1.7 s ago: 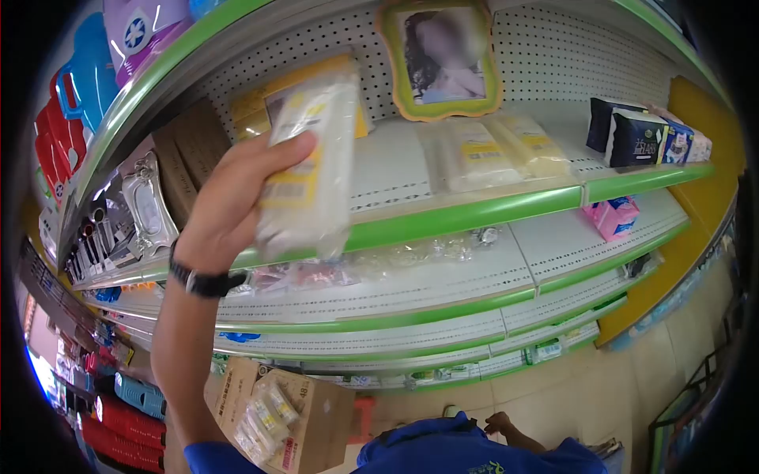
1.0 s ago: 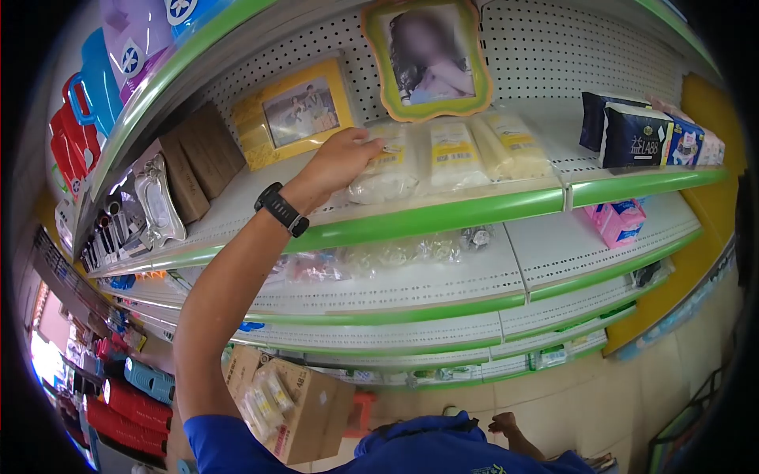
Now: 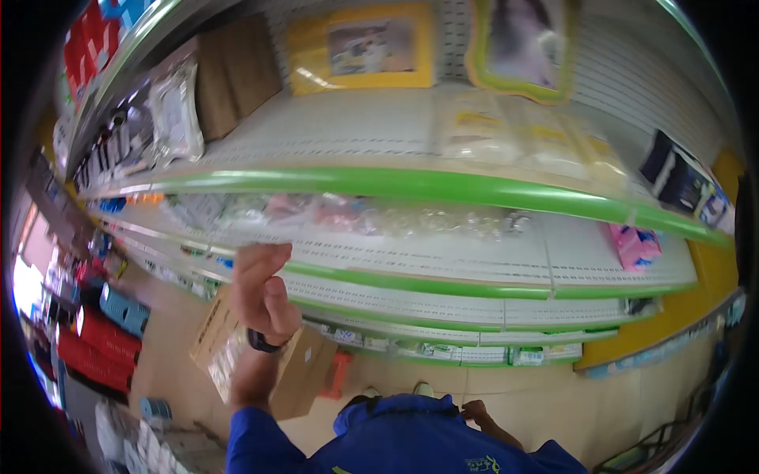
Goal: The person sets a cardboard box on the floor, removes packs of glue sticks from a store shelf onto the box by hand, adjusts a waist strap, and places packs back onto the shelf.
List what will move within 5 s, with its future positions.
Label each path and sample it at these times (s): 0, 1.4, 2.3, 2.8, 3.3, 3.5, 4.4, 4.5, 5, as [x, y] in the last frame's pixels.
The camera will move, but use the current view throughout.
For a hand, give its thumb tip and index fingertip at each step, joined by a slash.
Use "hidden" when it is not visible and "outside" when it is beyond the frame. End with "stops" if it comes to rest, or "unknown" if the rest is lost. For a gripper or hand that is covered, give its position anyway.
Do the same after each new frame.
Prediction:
clear pack of glue sticks with yellow label: hidden [230, 363] [315, 326] [338, 324] [342, 90] [392, 93] [421, 108] [418, 120] [418, 120]
left hand: [276, 271]/[286, 249] [235, 366]/[227, 362] [289, 368]/[261, 329] [310, 365]/[299, 324] [330, 72]/[348, 85] [395, 69]/[398, 83] [456, 158]/[454, 120] [452, 158]/[450, 117] [315, 325]/[314, 321]
right hand: [463, 406]/[461, 410] [455, 413]/[457, 412] [298, 351]/[293, 332] [323, 373]/[315, 338] [406, 371]/[408, 350] [433, 383]/[437, 371] [460, 409]/[460, 408] [463, 408]/[463, 408] [456, 409]/[457, 410]

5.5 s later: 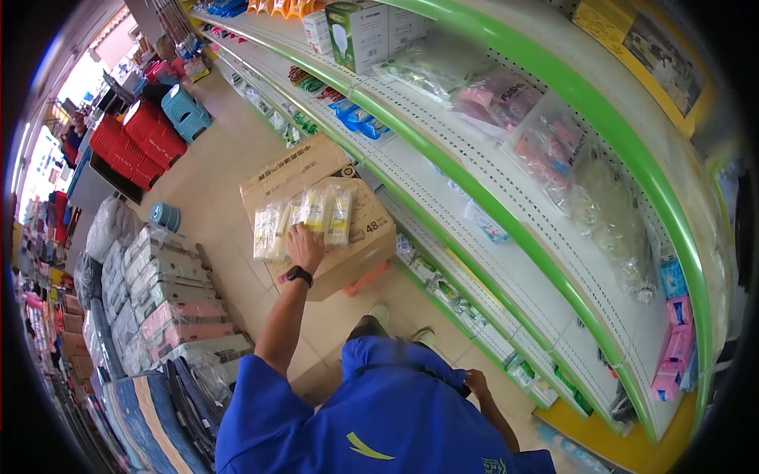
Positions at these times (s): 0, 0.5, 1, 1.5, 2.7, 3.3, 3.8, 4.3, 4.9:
clear pack of glue sticks with yellow label: [313, 211] [318, 207] [316, 192] [430, 76] [683, 140] [702, 150] stops
left hand: [320, 235]/[305, 227] [326, 230]/[307, 223] [331, 216]/[324, 196] [471, 162]/[447, 68] [713, 150]/[685, 145] [720, 212]/[713, 178] [712, 234]/[718, 197] [552, 312]/[560, 304] [289, 239]/[272, 232]

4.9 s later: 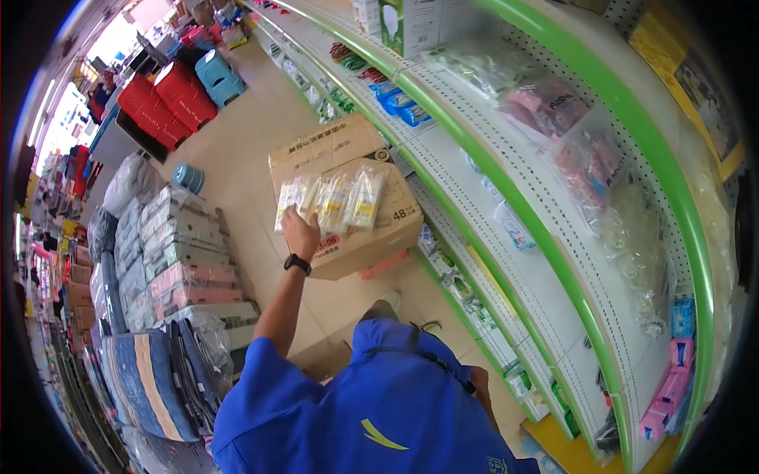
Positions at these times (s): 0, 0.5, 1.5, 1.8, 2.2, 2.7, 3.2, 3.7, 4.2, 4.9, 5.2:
clear pack of glue sticks with yellow label: [365, 198] [365, 198] [365, 198] [374, 196] [389, 183] [532, 150] hidden hidden hidden hidden hidden
left hand: [314, 216]/[298, 207] [349, 201]/[336, 187] [383, 212]/[361, 191] [381, 211]/[361, 188] [391, 209]/[379, 188] [543, 260]/[544, 139] unknown
right hand: [465, 373]/[466, 375] [456, 371]/[459, 375] [460, 375]/[460, 374] [459, 374]/[458, 374] [455, 374]/[456, 374] [460, 368]/[462, 366] [464, 379]/[460, 381] [465, 391]/[461, 391] [472, 390]/[468, 389] stops

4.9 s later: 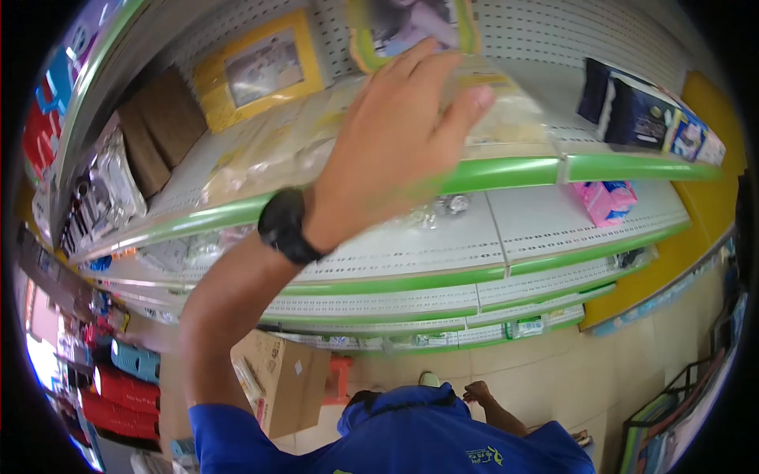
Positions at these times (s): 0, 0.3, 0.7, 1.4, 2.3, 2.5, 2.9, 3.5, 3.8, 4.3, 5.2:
clear pack of glue sticks with yellow label: [231, 378] [231, 378] [231, 378] [238, 375] [195, 338] [179, 328] [177, 188] [391, 81] [404, 91] [420, 100] [420, 100]
left hand: [487, 108]/[457, 61] [328, 331]/[325, 321] [257, 370]/[245, 369] [250, 380]/[236, 381] [205, 353]/[189, 334] [192, 350]/[176, 323] [144, 195]/[174, 168] [382, 42]/[391, 52] [407, 62]/[406, 75] [408, 102]/[392, 84] [257, 381]/[246, 379]
right hand: [466, 389]/[464, 393] [459, 392]/[458, 396] [441, 380]/[443, 383] [440, 393]/[441, 394] [434, 385]/[436, 384] [436, 387]/[438, 386] [444, 388]/[446, 390] [458, 396]/[458, 400] [463, 395]/[461, 397] [463, 389]/[462, 392] [447, 391]/[450, 390]

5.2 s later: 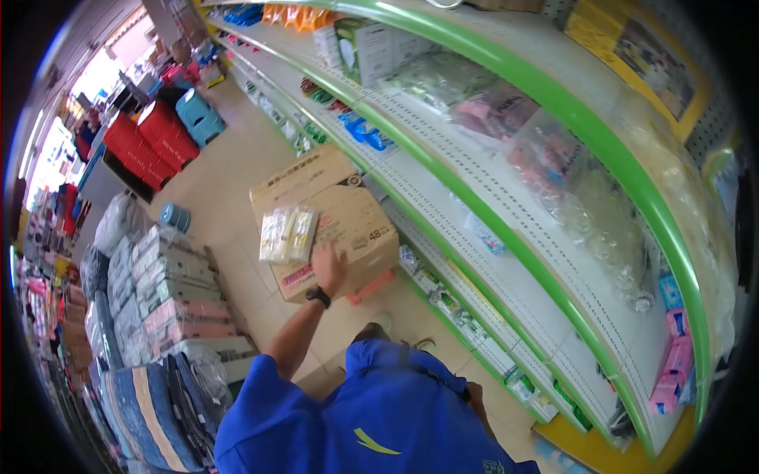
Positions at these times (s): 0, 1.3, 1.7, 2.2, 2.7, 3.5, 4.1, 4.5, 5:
clear pack of glue sticks with yellow label: [281, 233] [287, 215] [424, 269] [457, 337] [454, 405] [455, 400] [467, 392] [473, 402] [472, 410]
clear pack of glue sticks with yellow label: [302, 233] [302, 233] [302, 233] [302, 233] [302, 233] [306, 227] [553, 240] [734, 194] [718, 220]
left hand: [345, 255]/[335, 243] [292, 234]/[287, 235] [401, 294]/[397, 291] [312, 242]/[297, 231] [314, 241]/[294, 224] [315, 238]/[299, 217] [527, 281]/[514, 161] unknown
right hand: [460, 389]/[462, 390] [456, 337]/[455, 336] [409, 285]/[405, 281] [449, 350]/[459, 341] [450, 403]/[456, 404] [453, 396]/[454, 398] [467, 382]/[472, 381] [469, 397]/[471, 400] [464, 407]/[464, 411]

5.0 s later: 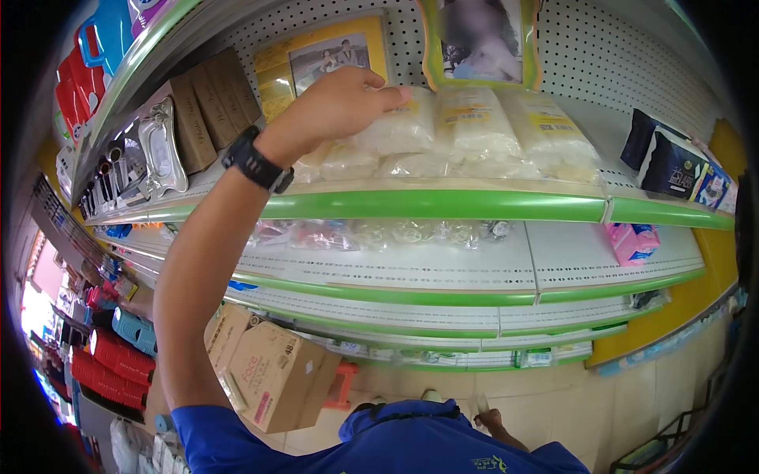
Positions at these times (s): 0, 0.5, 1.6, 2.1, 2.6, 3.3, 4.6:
clear pack of glue sticks with yellow label: [484, 415] [473, 404] [439, 398] [447, 410] [457, 406] [462, 410] [338, 340]
clear pack of glue sticks with yellow label: [234, 390] hidden [228, 388] [184, 320] [250, 121] [306, 131] hidden
left hand: [400, 91]/[381, 95] [314, 134]/[323, 120] [242, 396]/[235, 399] [190, 346]/[188, 333] [234, 118]/[256, 115] [309, 161]/[307, 118] [317, 326]/[323, 311]
right hand: [475, 418]/[480, 420] [464, 400]/[466, 402] [434, 402]/[439, 401] [438, 406]/[443, 405] [449, 404]/[454, 406] [452, 407]/[457, 408] [335, 363]/[326, 336]

